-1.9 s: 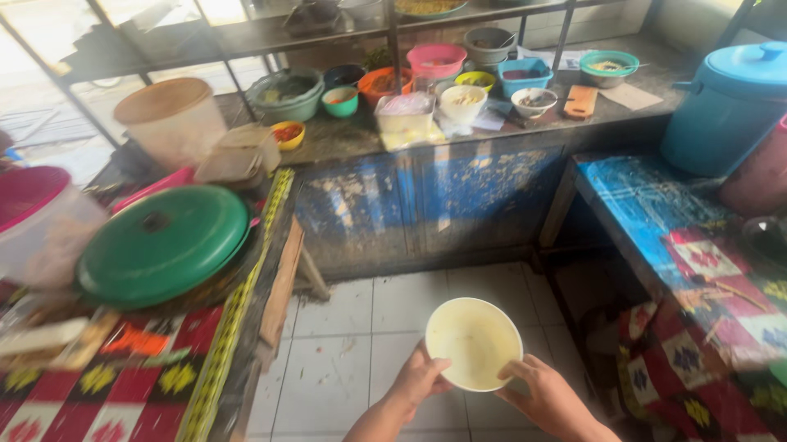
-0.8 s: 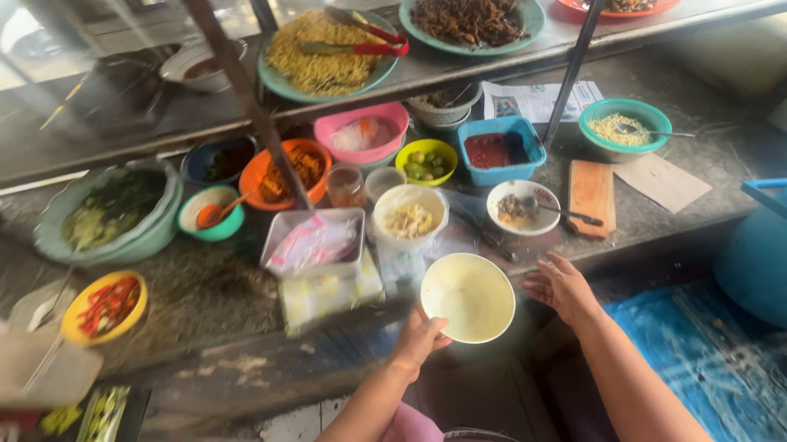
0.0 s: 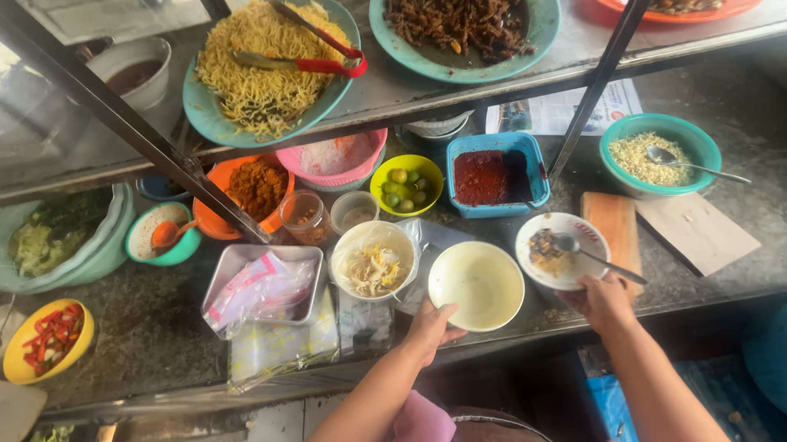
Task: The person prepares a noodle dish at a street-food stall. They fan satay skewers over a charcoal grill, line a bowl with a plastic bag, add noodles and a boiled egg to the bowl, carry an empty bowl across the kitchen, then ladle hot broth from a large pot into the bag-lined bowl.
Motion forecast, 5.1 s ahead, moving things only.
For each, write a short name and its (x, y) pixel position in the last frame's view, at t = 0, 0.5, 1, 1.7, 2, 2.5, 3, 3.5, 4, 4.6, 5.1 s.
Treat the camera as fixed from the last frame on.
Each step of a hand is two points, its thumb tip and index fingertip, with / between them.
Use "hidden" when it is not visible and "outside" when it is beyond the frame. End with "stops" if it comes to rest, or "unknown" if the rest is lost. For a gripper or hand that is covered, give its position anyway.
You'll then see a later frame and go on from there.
cream plastic bowl: (476, 286) (493, 258) stops
white bowl with food scraps and spoon: (562, 250) (567, 233) stops
pink-printed pack of plastic bags: (261, 292) (261, 292) (261, 292) (249, 285) (237, 291) (244, 291) (246, 289) (255, 282) (269, 280) (253, 294) (253, 294)
clear plastic bag: hidden hidden hidden hidden hidden hidden hidden hidden (249, 258) (419, 237) (470, 274)
left hand: (455, 305)/(450, 290) (462, 293)/(445, 279) (295, 341)/(291, 327) (248, 309)/(243, 290) (235, 320)/(228, 300) (224, 298)/(224, 282) (242, 301)/(221, 280) (281, 298)/(277, 291) (271, 288)/(269, 281) (369, 259)/(378, 253) (411, 252)/(424, 257)
right hand: (579, 278)/(578, 261) (600, 277)/(604, 290) (384, 334)/(356, 315) (289, 297)/(292, 289) (280, 306)/(278, 299) (275, 298)/(269, 293) (280, 296)/(283, 291) (268, 299)/(269, 292) (292, 199)/(303, 210) (487, 183)/(498, 172) (508, 278)/(509, 275)

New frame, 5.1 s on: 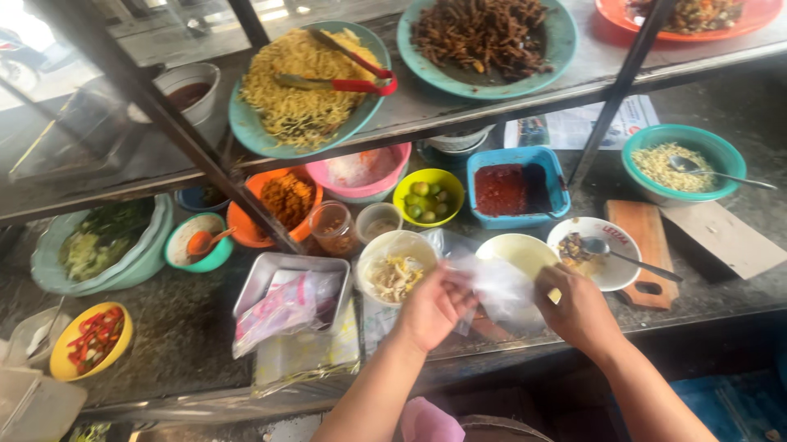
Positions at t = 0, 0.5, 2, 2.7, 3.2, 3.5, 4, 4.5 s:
cream plastic bowl: (519, 264) (519, 264) (523, 338) (501, 287) (562, 313) (633, 426) outside hidden
clear plastic bag: (498, 289) (525, 316) (527, 336) (498, 281) (567, 302) (643, 421) outside hidden
left hand: (439, 266)/(451, 271) (498, 304)/(498, 283) (483, 324)/(487, 289) (472, 296)/(466, 274) (521, 306)/(517, 280) (573, 373)/(588, 356) outside unknown
right hand: (536, 294)/(537, 290) (541, 295)/(528, 268) (588, 339)/(574, 312) (559, 277)/(547, 270) (577, 335)/(568, 302) (695, 434)/(708, 410) outside unknown

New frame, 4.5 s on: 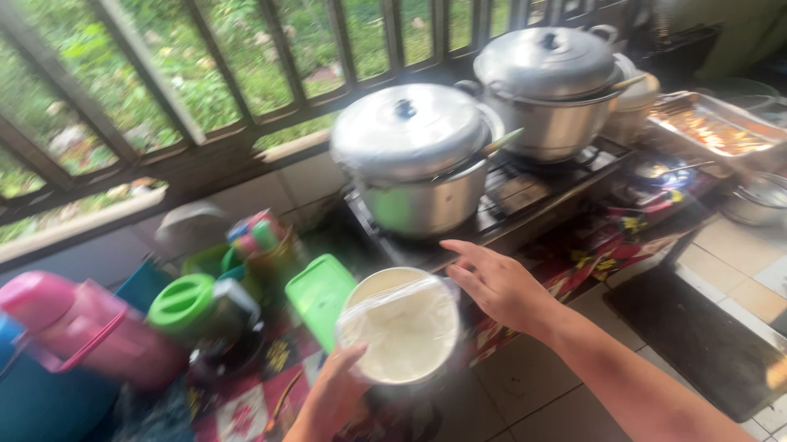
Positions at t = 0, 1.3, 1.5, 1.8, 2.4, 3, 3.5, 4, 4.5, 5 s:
cream plastic bowl: (398, 325) (523, 210) (543, 198) (529, 193) (517, 186) (524, 183) stops
clear plastic bag: (397, 322) (524, 209) (542, 198) (528, 192) (517, 187) (523, 182) stops
aluminium pot lid with black knob: (408, 128) (472, 47) (531, 31) (530, 58) (521, 47) stops
black ladle with long handle: (502, 141) (502, 141) (502, 141) (502, 141) (502, 141) (455, 146) (436, 138) (434, 138) (425, 165) (434, 155)
left hand: (361, 347)/(370, 319) (499, 236)/(485, 228) (524, 220)/(506, 214) (517, 216)/(498, 212) (502, 208)/(496, 212) (479, 237)/(469, 231) (421, 192)/(419, 181) (396, 191)/(397, 178) (394, 202)/(393, 190) (399, 208)/(398, 196)
right hand: (451, 272)/(445, 246) (463, 28)/(455, 21) (512, 21)/(506, 11) (513, 67)/(508, 60) (508, 84)/(496, 73) (471, 140)/(461, 146) (474, 141)/(456, 141) (470, 146)/(460, 140) (456, 167)/(452, 161) (466, 160)/(454, 157)

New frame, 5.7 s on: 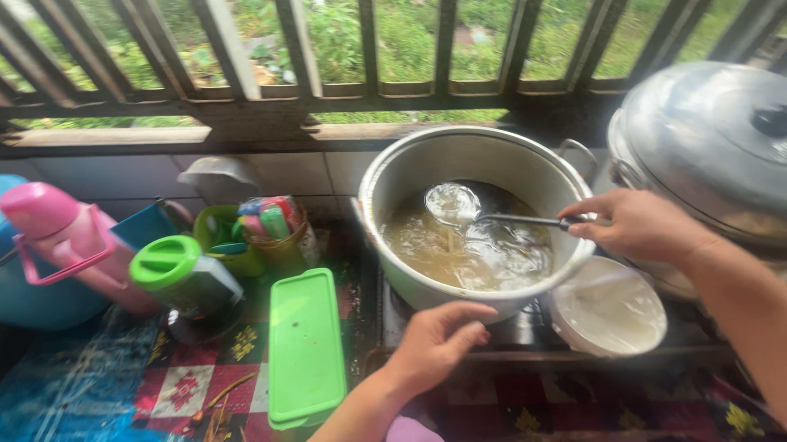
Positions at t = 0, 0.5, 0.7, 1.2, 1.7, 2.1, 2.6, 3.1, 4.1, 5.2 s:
black ladle with long handle: (502, 217) (699, 277) (723, 329) (747, 225) (521, 240) (549, 210) (701, 312) (655, 323) (685, 365) (671, 363)
left hand: (480, 331)/(492, 314) (571, 375)/(583, 336) (573, 368)/(578, 325) (572, 376)/(579, 322) (548, 390)/(552, 337) (551, 392)/(558, 338) (567, 389)/(578, 328) (570, 391)/(576, 327) (568, 389)/(571, 327) (561, 366)/(574, 323)
right hand: (570, 234)/(564, 217) outside outside outside (591, 252)/(564, 237) (658, 261)/(626, 236) outside (762, 403)/(733, 358) outside/(786, 401) outside/(764, 403)

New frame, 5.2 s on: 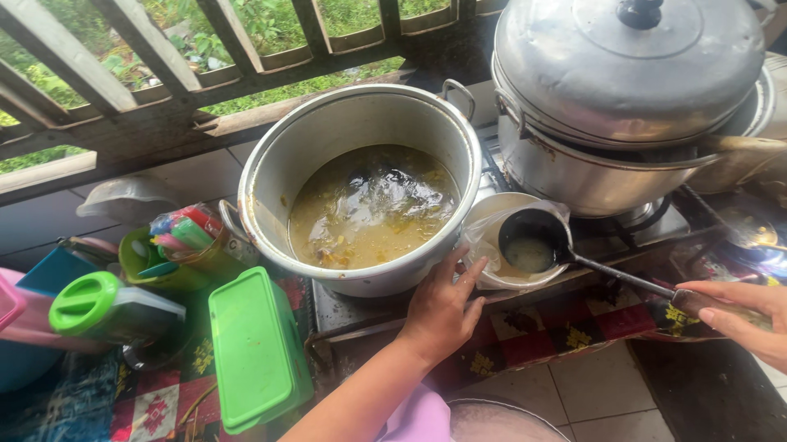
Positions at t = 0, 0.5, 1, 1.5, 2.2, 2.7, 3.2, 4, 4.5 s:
black ladle with long handle: (603, 269) (594, 273) (588, 279) (587, 289) (591, 284) (596, 273) (576, 152) (390, 161) (383, 170)
left hand: (482, 303)/(484, 260) (487, 293)/(489, 265) (487, 284)/(489, 271) (486, 284)/(485, 276) (487, 284)/(484, 278) (486, 287)/(483, 279) (486, 298)/(482, 284) (464, 312)/(459, 291) (458, 315)/(455, 292)
right hand: (705, 311)/(685, 285) (695, 308)/(674, 285) (696, 326)/(674, 289) (700, 347)/(685, 307) (708, 344)/(693, 305) (711, 311)/(689, 285) (650, 184)/(631, 155) (440, 152)/(440, 147) (433, 171)/(426, 150)

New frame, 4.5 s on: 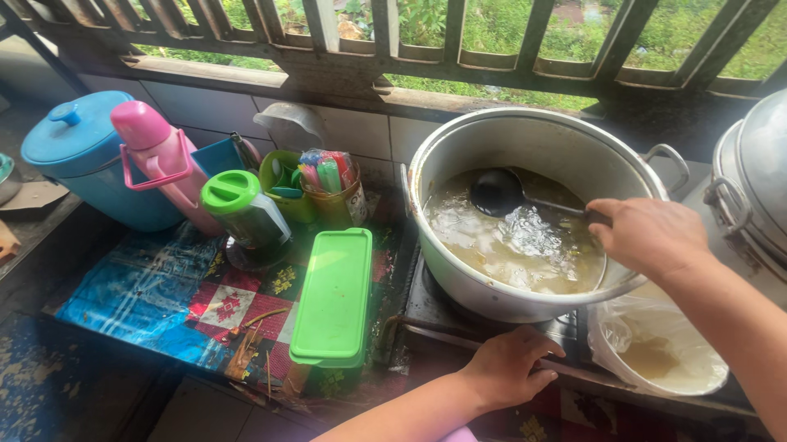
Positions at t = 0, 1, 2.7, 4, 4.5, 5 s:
black ladle with long handle: (541, 204) (542, 218) outside (631, 202) outside outside
left hand: (551, 378)/(558, 355) (571, 384)/(582, 339) (609, 393)/(600, 323) (585, 406)/(579, 336) (609, 404)/(602, 329) (605, 404)/(602, 329)
right hand: (597, 229)/(596, 204) (585, 227)/(585, 212) outside (737, 221)/(723, 210) outside outside

